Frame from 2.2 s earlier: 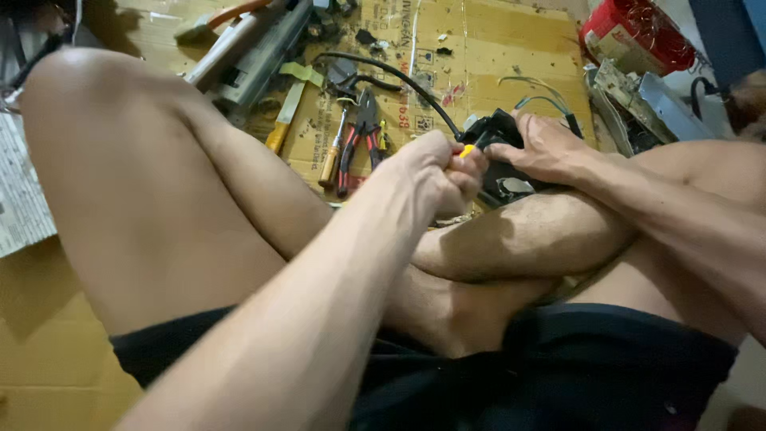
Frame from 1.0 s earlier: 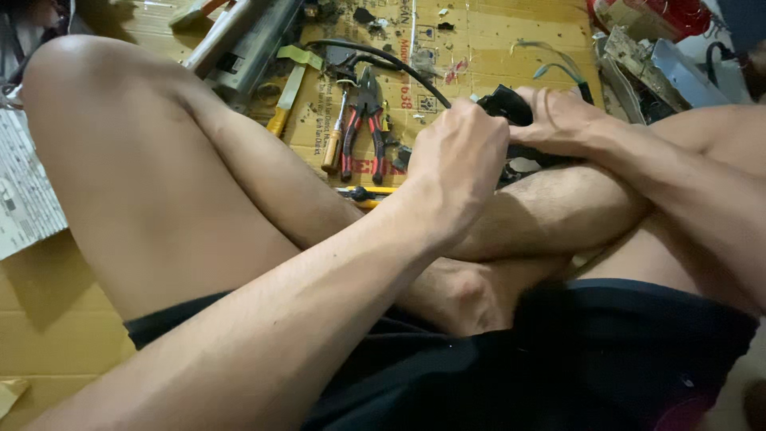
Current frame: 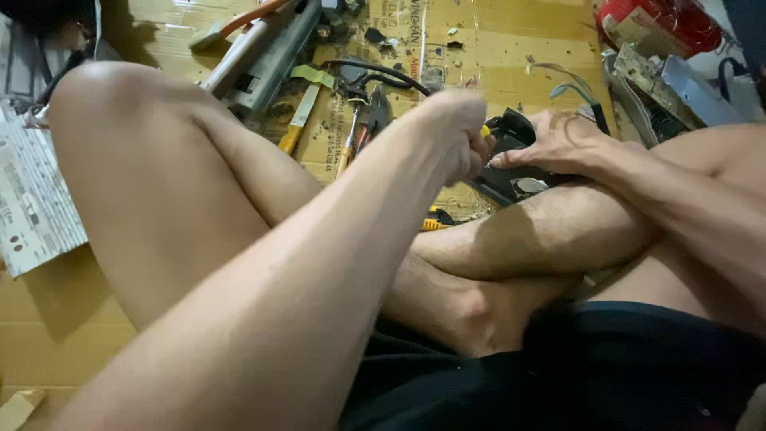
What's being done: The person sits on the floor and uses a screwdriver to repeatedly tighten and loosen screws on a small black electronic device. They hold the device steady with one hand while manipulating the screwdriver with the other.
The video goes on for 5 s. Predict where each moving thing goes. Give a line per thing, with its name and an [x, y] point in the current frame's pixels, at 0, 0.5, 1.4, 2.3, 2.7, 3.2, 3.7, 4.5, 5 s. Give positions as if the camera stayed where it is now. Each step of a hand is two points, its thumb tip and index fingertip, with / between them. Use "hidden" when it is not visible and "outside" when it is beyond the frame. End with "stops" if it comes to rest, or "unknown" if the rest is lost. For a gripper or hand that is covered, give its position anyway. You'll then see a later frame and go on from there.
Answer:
red and yellow screwdriver: [485, 132] [481, 151] [473, 186] hidden hidden hidden [469, 151] [485, 146] hidden
left hand: [472, 121]/[471, 131] [487, 157]/[469, 156] [499, 160]/[490, 155] [488, 170]/[479, 172] [486, 175]/[469, 162] [489, 129]/[480, 127] [473, 146]/[473, 148] [480, 150]/[466, 151] [491, 150]/[476, 147]
right hand: [486, 159]/[517, 152] [492, 151]/[513, 142] [502, 160]/[517, 147] [507, 125]/[523, 142] [511, 122]/[523, 141] [510, 121]/[518, 134] [511, 121]/[516, 121] [493, 159]/[514, 155] [497, 157]/[517, 152]

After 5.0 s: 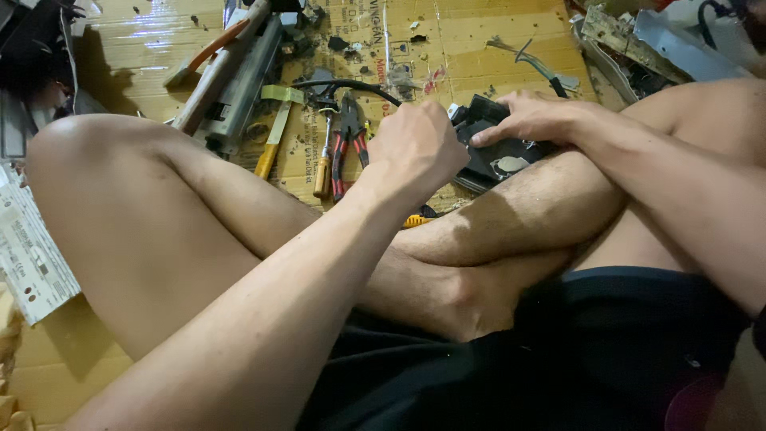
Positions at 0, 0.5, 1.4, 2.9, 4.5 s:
black electronic device with cables: [493, 151] [494, 152] [486, 146] [487, 147] [479, 160]
left hand: [446, 145]/[435, 143] [446, 146]/[434, 147] [432, 158]/[431, 154] [452, 134]/[438, 156] [446, 80]/[426, 105]
right hand: [467, 147]/[488, 139] [461, 149]/[483, 141] [473, 110]/[487, 131] [455, 145]/[469, 122] [455, 152]/[474, 133]

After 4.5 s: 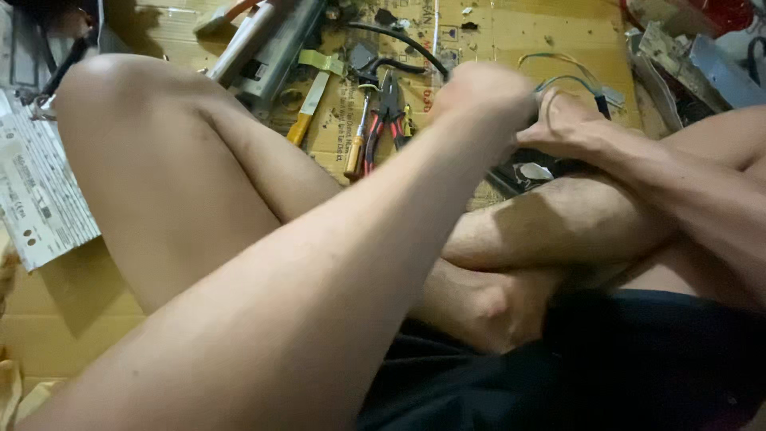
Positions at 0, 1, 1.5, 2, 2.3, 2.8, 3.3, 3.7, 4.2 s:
black electronic device with cables: [524, 162] [532, 151] [524, 154] [530, 155] [521, 153] [533, 162] [506, 164] [515, 157] [517, 156]
red and yellow screwdriver: hidden hidden [486, 133] [490, 124] [492, 119] hidden hidden hidden hidden
left hand: [521, 72]/[489, 96] [487, 146]/[477, 152] [478, 136]/[485, 142] [497, 144]/[491, 164] [472, 128]/[489, 133] [513, 137]/[503, 145] [526, 79]/[515, 102] [495, 160]/[483, 167] [489, 153]/[476, 166]
right hand: [502, 150]/[523, 133] [518, 110]/[529, 129] [536, 115]/[545, 124] [535, 128]/[534, 123] [532, 126]/[537, 124] [528, 130]/[534, 124] [528, 131]/[531, 127] [516, 124]/[534, 131] [526, 136]/[529, 129]

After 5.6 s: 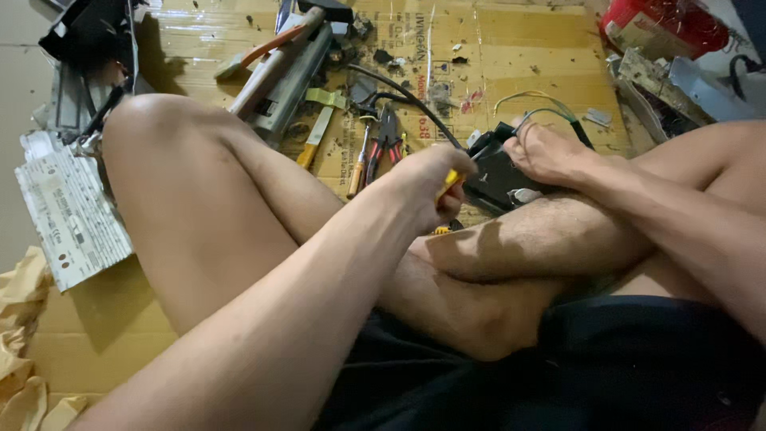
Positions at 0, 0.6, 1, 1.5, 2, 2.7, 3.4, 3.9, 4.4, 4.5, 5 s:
red and yellow screwdriver: [452, 178] [474, 169] [485, 165] [474, 157] [459, 148] [395, 113] [313, 130] stops
small amber-handled screwdriver: [359, 165] [359, 165] [359, 165] [359, 165] [359, 165] [359, 165] [372, 145] hidden hidden hidden hidden
left hand: [470, 170]/[462, 176] [471, 146]/[470, 158] [437, 179]/[443, 183] [468, 169]/[460, 170] [448, 151]/[443, 156] [387, 113]/[388, 128] [362, 167]/[356, 171] [482, 147]/[451, 147] [493, 128]/[467, 132] [482, 126]/[460, 130] [493, 171]/[486, 185]
right hand: [521, 151]/[535, 159] [523, 150]/[529, 145] [516, 143]/[531, 143] [510, 152]/[517, 147] [508, 140]/[509, 135] [504, 134]/[511, 141] [489, 176]/[518, 136] [488, 182]/[511, 150] [487, 177]/[512, 147] [483, 176]/[510, 149] [491, 185]/[501, 142]

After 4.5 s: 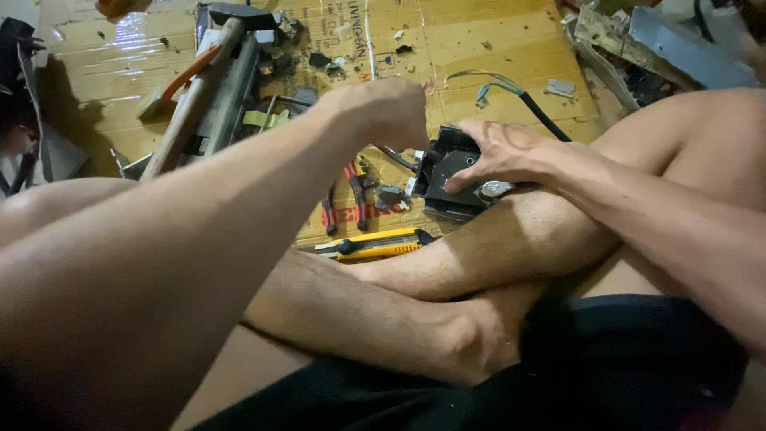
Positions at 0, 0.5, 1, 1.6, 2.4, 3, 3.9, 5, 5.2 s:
left hand: [430, 137]/[408, 145] [450, 183]/[446, 197] [445, 179]/[433, 177] [436, 177]/[438, 184] [415, 164]/[418, 161] [420, 173]/[425, 177] [426, 171]/[420, 179] [432, 177]/[440, 178] [430, 185]/[430, 188]
right hand: [441, 190]/[466, 153] [453, 193]/[459, 142] [441, 191]/[462, 152] [442, 191]/[465, 150] [445, 191]/[468, 154] [451, 138]/[471, 155] stops

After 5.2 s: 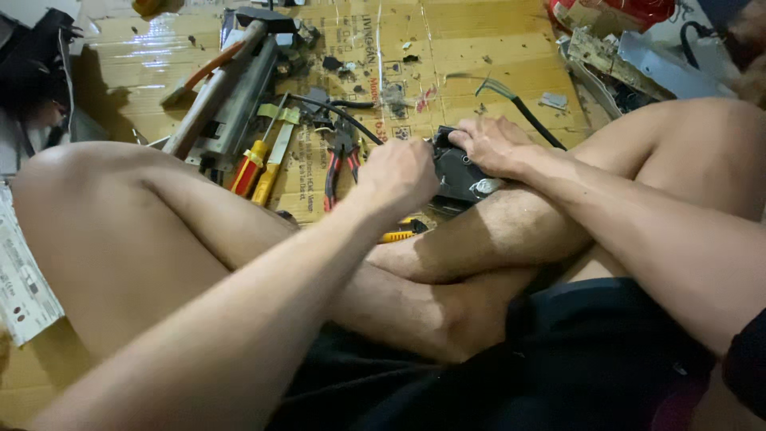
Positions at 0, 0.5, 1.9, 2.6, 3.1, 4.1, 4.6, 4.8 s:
black electronic device with cables: [462, 172] [458, 167] [461, 168] [467, 157] [462, 164] [470, 157] stops
small amber-handled screwdriver: hidden hidden [302, 151] [299, 151] [298, 159] [295, 153] [317, 194] [317, 194]
left hand: [423, 169]/[424, 175] [431, 179]/[435, 175] [320, 164]/[312, 168] [339, 182]/[328, 182] [346, 192]/[328, 186] [308, 169]/[298, 182] [273, 170]/[251, 167] [285, 163]/[263, 171]
right hand: [448, 133]/[456, 141] [448, 129]/[454, 139] [438, 144]/[464, 147] [452, 115]/[476, 122] [426, 127]/[463, 149] [445, 134]/[470, 144] [462, 117]/[476, 133] [462, 120]/[475, 132]

